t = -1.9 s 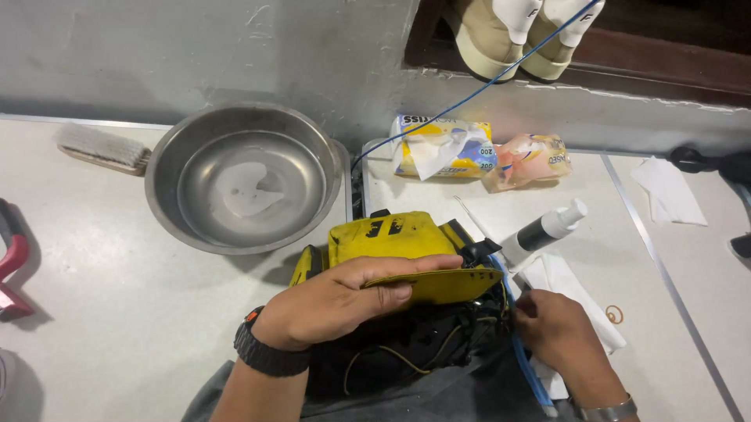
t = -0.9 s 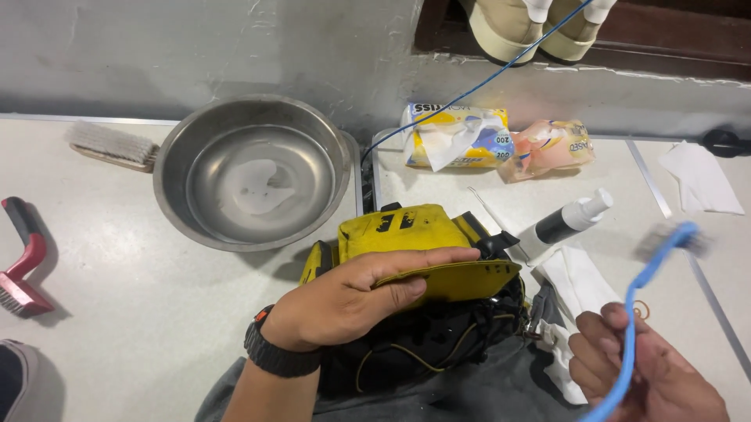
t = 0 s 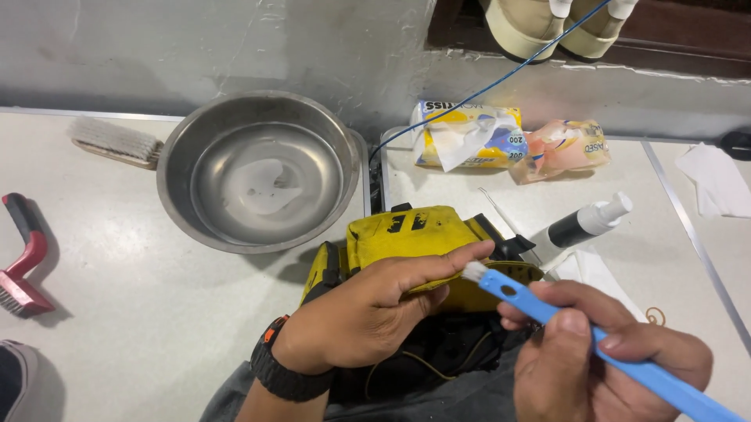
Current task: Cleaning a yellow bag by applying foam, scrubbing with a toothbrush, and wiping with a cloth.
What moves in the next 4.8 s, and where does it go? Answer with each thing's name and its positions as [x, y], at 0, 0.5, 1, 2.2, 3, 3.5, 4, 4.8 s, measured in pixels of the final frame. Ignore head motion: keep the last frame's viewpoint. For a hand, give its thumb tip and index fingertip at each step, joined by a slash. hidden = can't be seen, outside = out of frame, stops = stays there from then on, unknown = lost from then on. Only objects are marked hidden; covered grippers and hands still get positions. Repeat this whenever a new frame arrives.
yellow and black bag: [417, 293] [419, 298] [420, 295] [434, 297] [433, 300] [421, 298] [427, 294] [450, 308]
blue toothbrush-style brush: [610, 346] [604, 357] [606, 356] [694, 385] [620, 370] [587, 342] [578, 348] [540, 348]
left hand: [450, 290]/[490, 255] [431, 293]/[490, 255] [452, 284]/[490, 246] [454, 294]/[505, 269] [432, 299]/[478, 231] [424, 303]/[482, 223] [447, 291]/[476, 211] [483, 408]/[484, 392]
right hand: [583, 309]/[625, 349] [553, 311]/[596, 346] [552, 310]/[600, 344] [615, 322]/[676, 369] [548, 313]/[590, 350] [515, 285]/[565, 318] [488, 297]/[527, 321] outside/[544, 365]

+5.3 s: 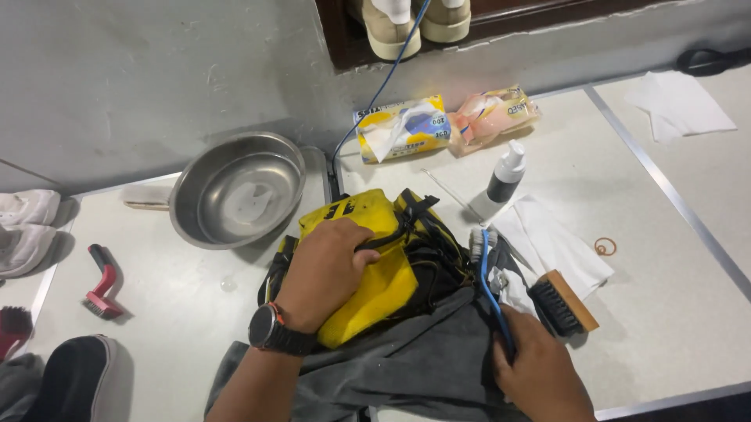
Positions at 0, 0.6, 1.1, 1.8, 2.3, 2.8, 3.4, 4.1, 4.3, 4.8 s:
yellow and black bag: [366, 264] [333, 245] [385, 295] [393, 273] [379, 274] [379, 274] [381, 278] [378, 274] [376, 274] [373, 268]
blue toothbrush-style brush: [490, 295] [492, 300] [496, 309] [487, 309] [492, 312] [488, 306] stops
left hand: [377, 252]/[374, 238] [308, 207]/[331, 212] [340, 210]/[345, 230] [350, 283]/[357, 287] [352, 347]/[328, 343] [354, 337]/[313, 307] [433, 258]/[423, 259] [427, 252]/[415, 245] [422, 252]/[420, 232] [339, 365]/[325, 354]
right hand: [497, 341]/[497, 306] [496, 337]/[494, 312] [501, 342]/[497, 317] [503, 351]/[495, 317] [502, 345]/[497, 310] [476, 338]/[474, 327] [443, 328]/[449, 329] [438, 294]/[458, 324] [436, 293]/[454, 321] [510, 270]/[512, 256]

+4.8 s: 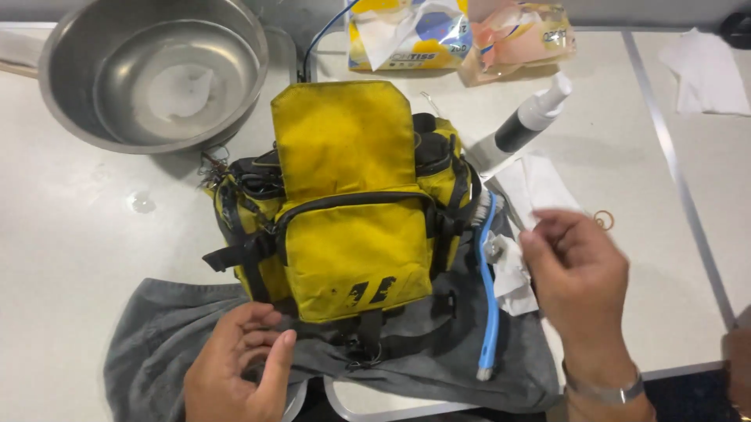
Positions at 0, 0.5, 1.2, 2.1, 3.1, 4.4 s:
blue toothbrush-style brush: [489, 287] [489, 287] [489, 287] [489, 287] [489, 287] [378, 186]
black and white foam pump bottle: [524, 121] [567, 104] [375, 331] [418, 311] [511, 108] [511, 108]
left hand: [292, 324]/[273, 307] [316, 315]/[309, 315] [314, 321]/[310, 317] [308, 319]/[309, 319] [308, 319]/[308, 322] [319, 318]/[320, 314]
right hand: [522, 237]/[529, 220] [554, 108]/[612, 63] [358, 339]/[346, 302] [397, 325]/[410, 286] [527, 231]/[539, 219] [442, 226]/[425, 177]

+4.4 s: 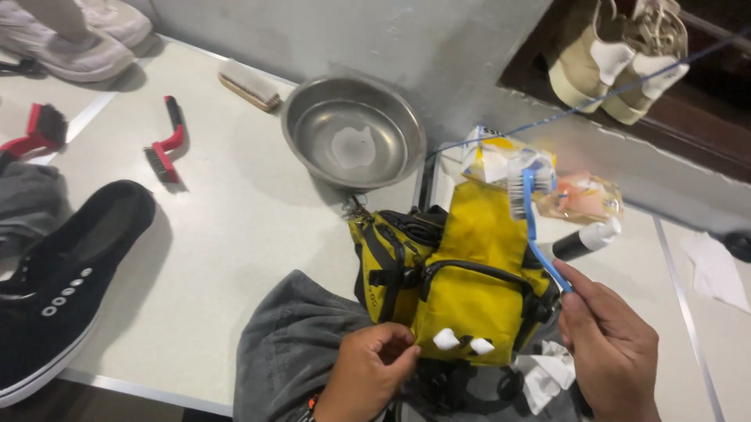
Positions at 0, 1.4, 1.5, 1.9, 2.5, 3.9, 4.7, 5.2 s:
blue toothbrush-style brush: [542, 258] [400, 121] [411, 127] [521, 309] [486, 382] [508, 392] [532, 378] [509, 386]
right hand: [568, 298]/[561, 264] [418, 139]/[406, 124] [425, 141]/[412, 128] [538, 355]/[531, 318] [508, 418]/[497, 390] outside/[524, 401] [557, 414]/[548, 387] outside/[527, 392]

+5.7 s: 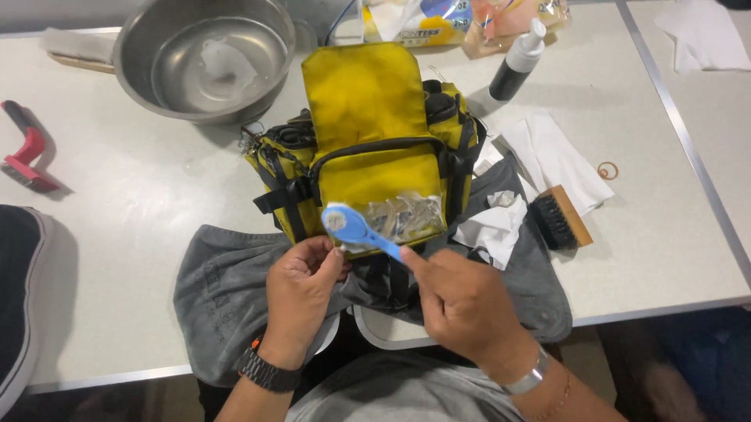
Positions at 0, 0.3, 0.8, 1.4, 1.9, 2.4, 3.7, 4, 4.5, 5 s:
blue toothbrush-style brush: [390, 249] [389, 246] [405, 223] [423, 231] [463, 218] [463, 239] [381, 218] [380, 216] [397, 204] [433, 208]
left hand: [340, 249]/[344, 250] [342, 249]/[346, 253] [340, 247]/[346, 252] [340, 250]/[343, 260] [338, 250]/[341, 260] [340, 252]/[341, 265] [341, 249]/[340, 266] [342, 249]/[340, 268] [340, 249]/[335, 271] [342, 252]/[332, 275]
right hand: [425, 273]/[398, 243] [424, 272]/[395, 240] [439, 249]/[411, 221] [460, 263]/[435, 236] [495, 249]/[474, 222] [497, 267]/[475, 241] [418, 243]/[386, 212] [419, 239]/[384, 208] [445, 232]/[406, 206] [473, 232]/[446, 208]

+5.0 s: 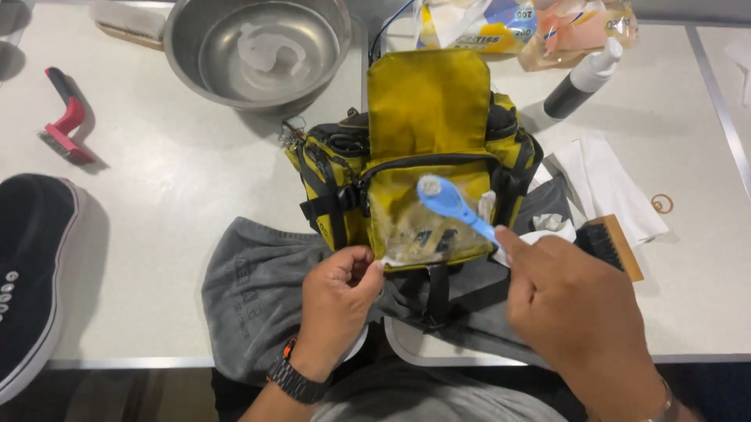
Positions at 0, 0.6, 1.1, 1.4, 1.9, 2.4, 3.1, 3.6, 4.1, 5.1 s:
yellow and black bag: [420, 166] [420, 165] [417, 163] [415, 164] [413, 162] [414, 163] [419, 162] [417, 161] [416, 164] [395, 175]
blue toothbrush-style brush: [483, 227] [520, 242] [508, 279] [502, 286] [519, 264] [500, 278] [444, 245] [435, 221] [441, 200] [271, 39]
left hand: [379, 261]/[367, 285] [378, 261]/[367, 284] [375, 261]/[370, 279] [376, 262]/[378, 275] [379, 260]/[383, 261] [377, 261]/[383, 263] [379, 261]/[379, 269] [380, 262]/[380, 271] [379, 262]/[379, 278] [384, 271]/[380, 264]
right hand: [525, 258]/[497, 230] [558, 271]/[534, 245] [545, 311]/[520, 280] [536, 315]/[513, 288] [548, 293]/[530, 266] [528, 311]/[513, 283] [492, 259]/[454, 241] [497, 230]/[443, 214] [507, 216]/[452, 195] [304, 44]/[312, 69]

